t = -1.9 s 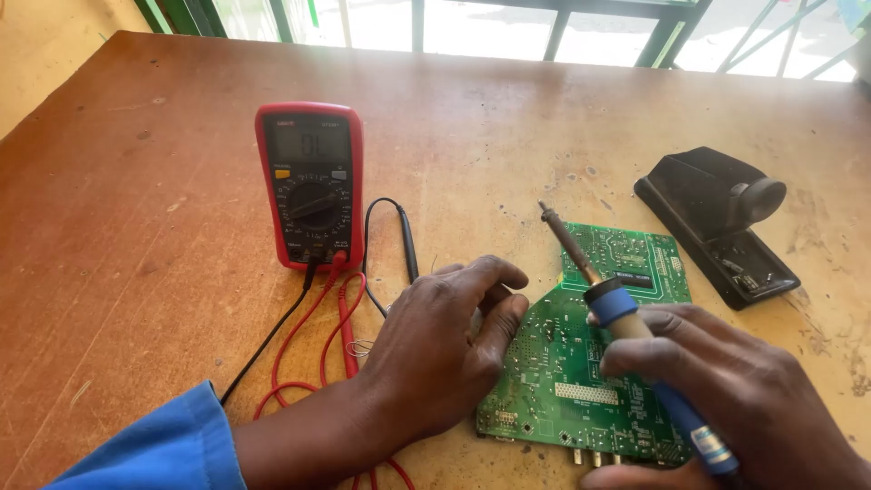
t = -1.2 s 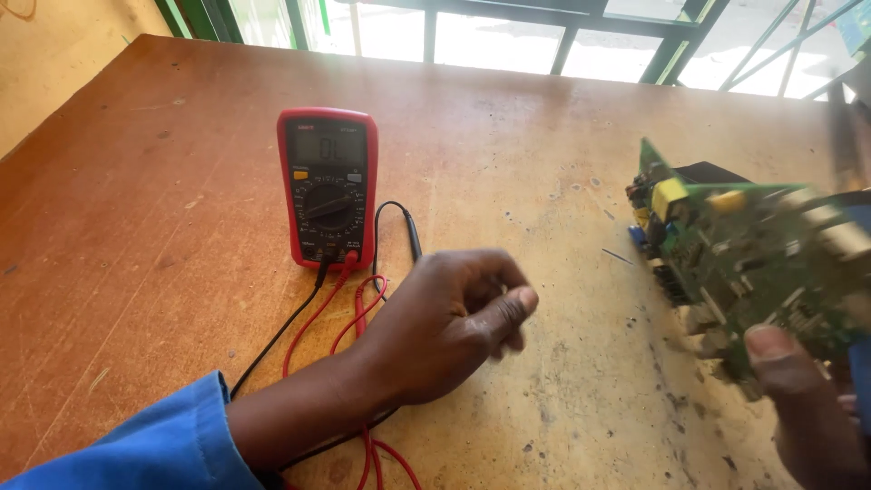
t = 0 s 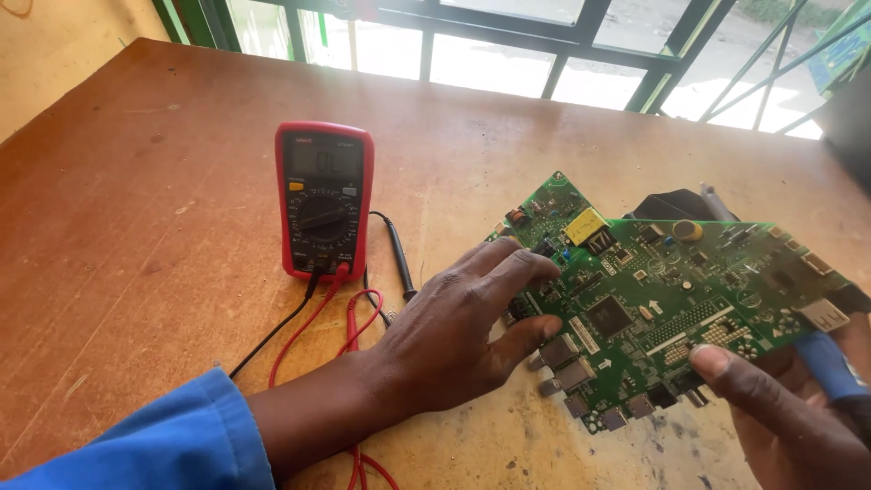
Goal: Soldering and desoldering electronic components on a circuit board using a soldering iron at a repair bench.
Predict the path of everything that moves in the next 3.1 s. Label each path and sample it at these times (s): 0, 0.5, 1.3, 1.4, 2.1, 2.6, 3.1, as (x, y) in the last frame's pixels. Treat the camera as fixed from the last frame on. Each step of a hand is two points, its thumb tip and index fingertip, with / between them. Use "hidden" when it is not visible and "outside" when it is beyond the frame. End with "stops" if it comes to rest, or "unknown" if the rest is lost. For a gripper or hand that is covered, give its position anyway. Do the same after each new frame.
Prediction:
green circuit board: (653, 306) (653, 331) (591, 349) (591, 348) (583, 336) (608, 327) (581, 340)
blue-handled soldering iron: (810, 340) (832, 357) (643, 327) (642, 327) (618, 322) (684, 295) (624, 316)
left hand: (556, 322)/(555, 277) (649, 357)/(622, 367) (535, 352)/(536, 358) (536, 359)/(539, 361) (538, 413)/(553, 342) (517, 348)/(512, 273) (448, 302)/(437, 269)
right hand: (697, 362)/(800, 394) (686, 411)/(727, 340) (571, 470)/(610, 379) (569, 467)/(610, 377) (583, 448)/(579, 375) (625, 423)/(663, 345) (592, 442)/(600, 374)

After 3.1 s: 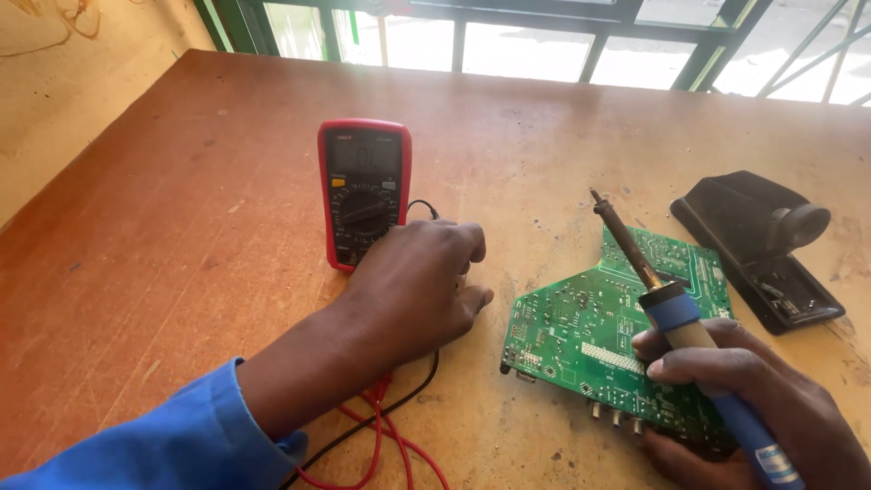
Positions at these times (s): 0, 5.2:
green circuit board: (623, 333) (586, 336)
left hand: (484, 295)/(472, 263) (539, 332)/(541, 296)

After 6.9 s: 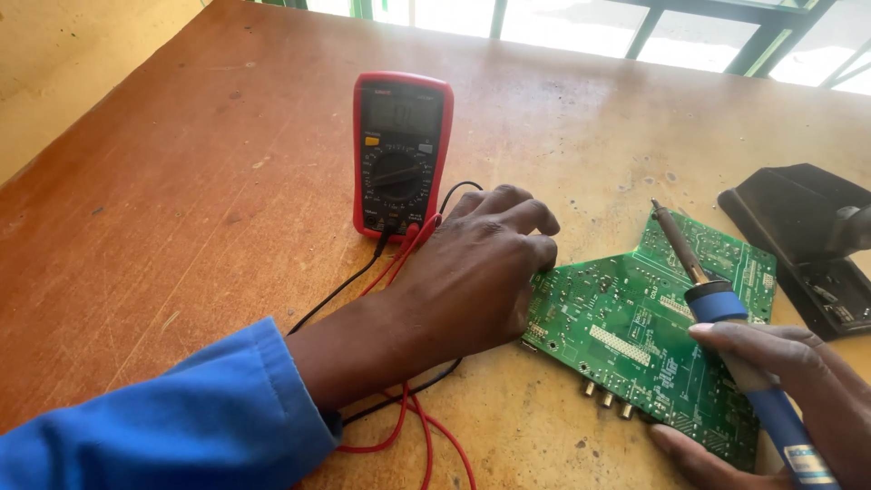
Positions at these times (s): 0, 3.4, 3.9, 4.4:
green circuit board: (656, 327) (673, 290) (673, 291) (667, 302)
blue-handled soldering iron: (716, 306) hidden hidden (759, 358)
left hand: (522, 290)/(547, 275) (636, 357)/(635, 313) (634, 355)/(632, 316) (595, 376)/(603, 328)

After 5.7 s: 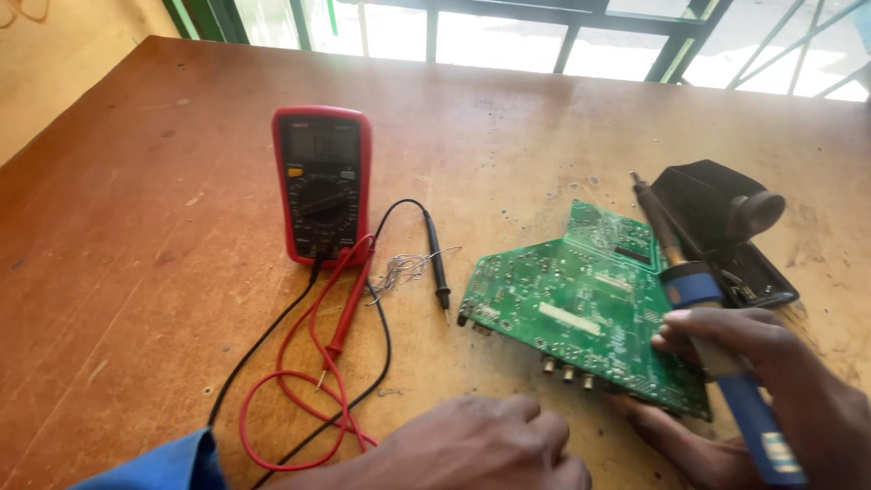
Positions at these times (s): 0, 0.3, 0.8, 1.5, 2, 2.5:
green circuit board: (592, 306) (567, 311) (585, 321) (590, 317) (579, 295) (688, 262)
blue-handled soldering iron: (691, 287) (672, 285) outside (702, 214) (625, 249) (855, 293)
left hand: outside/(543, 478) outside/(637, 473) (750, 268)/(761, 278) (541, 408)/(551, 243) (530, 361)/(516, 186) (542, 382)/(535, 234)
right hand: (620, 406)/(676, 317) (614, 425)/(665, 323) outside (701, 285)/(683, 262) (553, 370)/(626, 292) (770, 314)/(766, 279)

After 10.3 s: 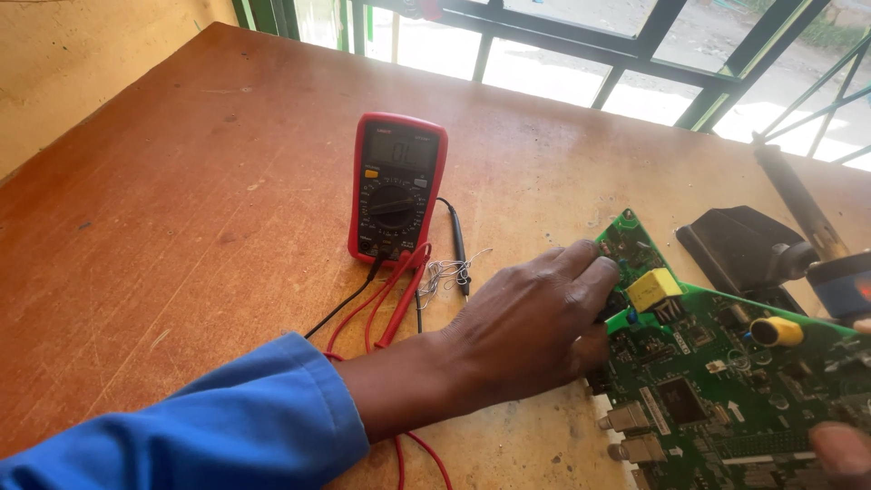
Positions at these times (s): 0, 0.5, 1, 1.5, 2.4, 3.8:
green circuit board: (721, 381) (715, 384) (720, 373) (629, 384) (641, 381) (623, 387)
blue-handled soldering iron: hidden hidden hidden (771, 356) (718, 349) (755, 336)
left hand: (593, 323)/(588, 305) (578, 328)/(584, 304) (622, 324)/(622, 301) (611, 332)/(608, 336) (573, 328)/(583, 322) (572, 278)/(572, 257)

